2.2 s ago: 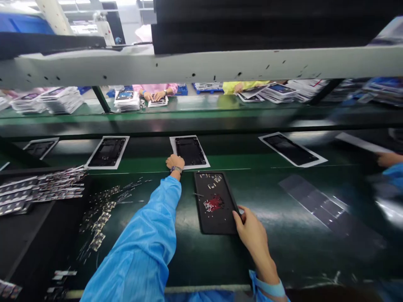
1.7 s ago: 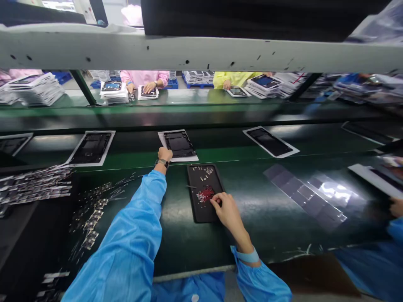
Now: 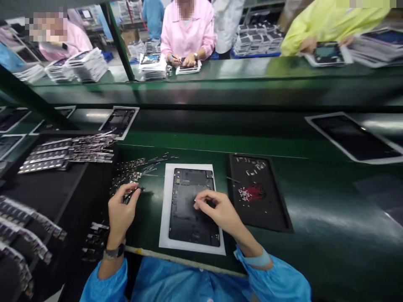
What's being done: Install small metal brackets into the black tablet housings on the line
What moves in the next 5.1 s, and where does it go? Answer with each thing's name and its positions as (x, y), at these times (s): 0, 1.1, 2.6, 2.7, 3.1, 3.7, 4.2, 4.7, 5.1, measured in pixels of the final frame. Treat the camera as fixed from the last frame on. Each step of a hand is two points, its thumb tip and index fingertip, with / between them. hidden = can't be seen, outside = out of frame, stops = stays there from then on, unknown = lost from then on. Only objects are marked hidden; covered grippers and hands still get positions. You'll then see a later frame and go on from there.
small circuit board with flex cable: (132, 193) (198, 198) (197, 191) (197, 191) (152, 179) (189, 210) (193, 215) (198, 220) (201, 227)
left hand: (138, 189)/(137, 185) (200, 194)/(195, 190) (197, 192)/(195, 190) (197, 191)/(195, 189) (159, 181)/(149, 168) (190, 211)/(186, 203) (194, 212)/(188, 206) (198, 218)/(194, 214) (200, 225)/(199, 222)
right hand: (197, 200)/(197, 205) (205, 198)/(203, 201) (200, 200)/(192, 192) (199, 198)/(191, 192) (212, 220)/(214, 223) (209, 229)/(206, 232) (207, 225)/(206, 216) (206, 225)/(200, 228) (204, 231)/(201, 240)

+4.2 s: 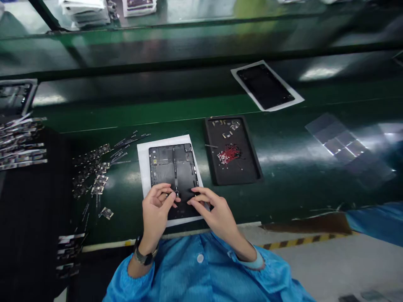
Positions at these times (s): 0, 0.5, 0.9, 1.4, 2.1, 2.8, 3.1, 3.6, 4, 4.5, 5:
small circuit board with flex cable: (176, 194) (182, 197) (187, 202) (184, 201) (191, 200) (190, 201) (192, 202) (194, 203) stops
left hand: (176, 191)/(170, 186) (181, 196)/(177, 192) (185, 201)/(183, 198) (186, 204)/(185, 201) (187, 206)/(191, 208) (185, 199)/(185, 200) (189, 201)/(188, 201) (190, 204)/(190, 203) stops
right hand: (192, 198)/(189, 190) (191, 200)/(185, 204) (189, 206)/(188, 214) (188, 204)/(184, 209) (190, 205)/(187, 211) (192, 205)/(190, 212) (191, 205)/(191, 214) (194, 208)/(194, 217) (194, 209)/(196, 219) (192, 209)/(191, 214) (193, 207)/(192, 215)

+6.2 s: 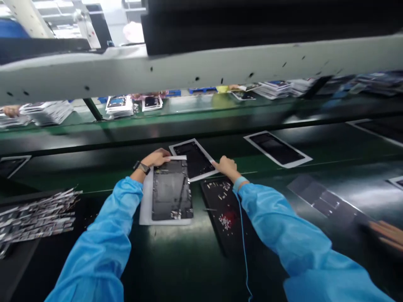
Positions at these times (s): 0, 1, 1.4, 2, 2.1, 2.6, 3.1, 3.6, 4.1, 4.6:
black tablet housing on white sheet: (171, 190) (130, 181) stops
black tablet housing on white sheet: (194, 159) (182, 243) stops
small circuit board with flex cable: hidden (87, 281) (91, 293) (136, 269) (138, 267) (155, 258) (178, 238) (179, 240) (180, 239) (182, 241)
left hand: (170, 159)/(170, 162) (88, 284)/(96, 268) (98, 288)/(98, 284) (142, 268)/(134, 262) (144, 266)/(136, 259) (164, 258)/(156, 249) (178, 232)/(173, 227) (180, 233)/(176, 232) (181, 235)/(177, 232) (182, 236)/(180, 236)
right hand: (212, 161)/(219, 162) (205, 260)/(207, 263) (226, 259)/(220, 252) (230, 217)/(227, 218) (233, 216)/(230, 219) (237, 210)/(234, 210) (182, 246)/(184, 251) stops

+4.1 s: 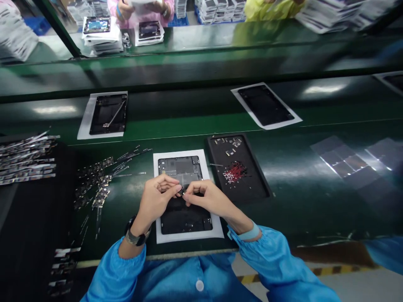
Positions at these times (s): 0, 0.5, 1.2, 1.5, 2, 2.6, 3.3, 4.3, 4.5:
small circuit board with flex cable: (181, 190) (182, 193) (181, 194) (180, 194) (178, 191) (171, 208) (188, 217) stops
left hand: (182, 186)/(178, 184) (183, 188)/(181, 188) (186, 187)/(178, 186) (185, 187)/(177, 186) (181, 186)/(177, 181) (172, 208)/(169, 198) (191, 216)/(186, 213) stops
right hand: (181, 196)/(187, 202) (182, 198)/(187, 202) (183, 196)/(185, 201) (182, 196)/(183, 200) (187, 198)/(184, 196) (193, 224)/(192, 229) (193, 220)/(195, 225) stops

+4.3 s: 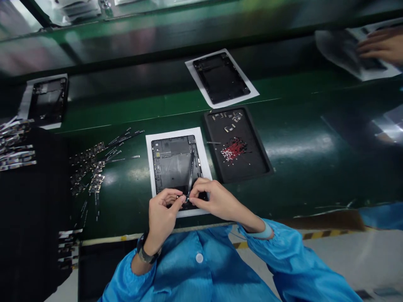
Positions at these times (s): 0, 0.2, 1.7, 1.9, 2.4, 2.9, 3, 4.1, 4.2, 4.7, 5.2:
black tablet housing on white sheet: (178, 173) (178, 173) (180, 176) (184, 170) (136, 93) (150, 92) (144, 93) stops
black tablet housing on white sheet: (221, 77) (221, 77) (199, 81) (198, 81) (200, 88) (176, 172) (177, 171) (175, 169) stops
small circuit board with flex cable: (186, 198) (186, 198) (136, 101) stops
small circuit board with flex cable: hidden hidden hidden hidden hidden hidden hidden (89, 195) (91, 195) (79, 194) (168, 171)
left hand: (185, 196)/(183, 195) (185, 196)/(183, 195) (167, 137)/(166, 139) (174, 131)/(175, 134) (123, 48)/(118, 52) (139, 41)/(138, 42) (127, 44)/(129, 46) (92, 193)/(90, 188) (91, 194)/(88, 190) (78, 198)/(66, 192) (170, 169)/(167, 159)
right hand: (189, 198)/(191, 203) (190, 198)/(191, 203) (224, 84)/(230, 83) (218, 86)/(228, 86) (216, 89)/(223, 103) (198, 180)/(197, 185) (206, 177)/(203, 176) (242, 128)/(243, 130) (239, 131)/(239, 130) (230, 140)/(230, 141) (172, 179)/(176, 181)

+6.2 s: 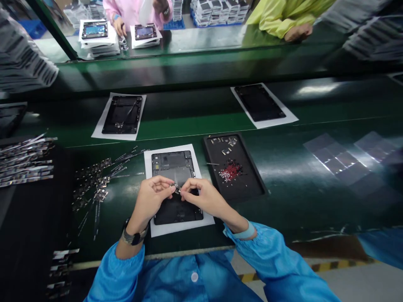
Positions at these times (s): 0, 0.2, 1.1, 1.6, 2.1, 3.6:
small circuit board with flex cable: (177, 190) (178, 187) (177, 191) (178, 192) (145, 175) (188, 200)
left hand: (177, 188)/(174, 184) (178, 186)/(173, 183) (179, 190)/(175, 187) (180, 191)/(175, 187) (146, 174)/(140, 163) (188, 199)/(185, 196)
right hand: (181, 192)/(181, 195) (183, 190)/(182, 193) (178, 195)/(181, 196) (178, 195)/(182, 195) (189, 200)/(190, 204) (189, 201)/(191, 205)

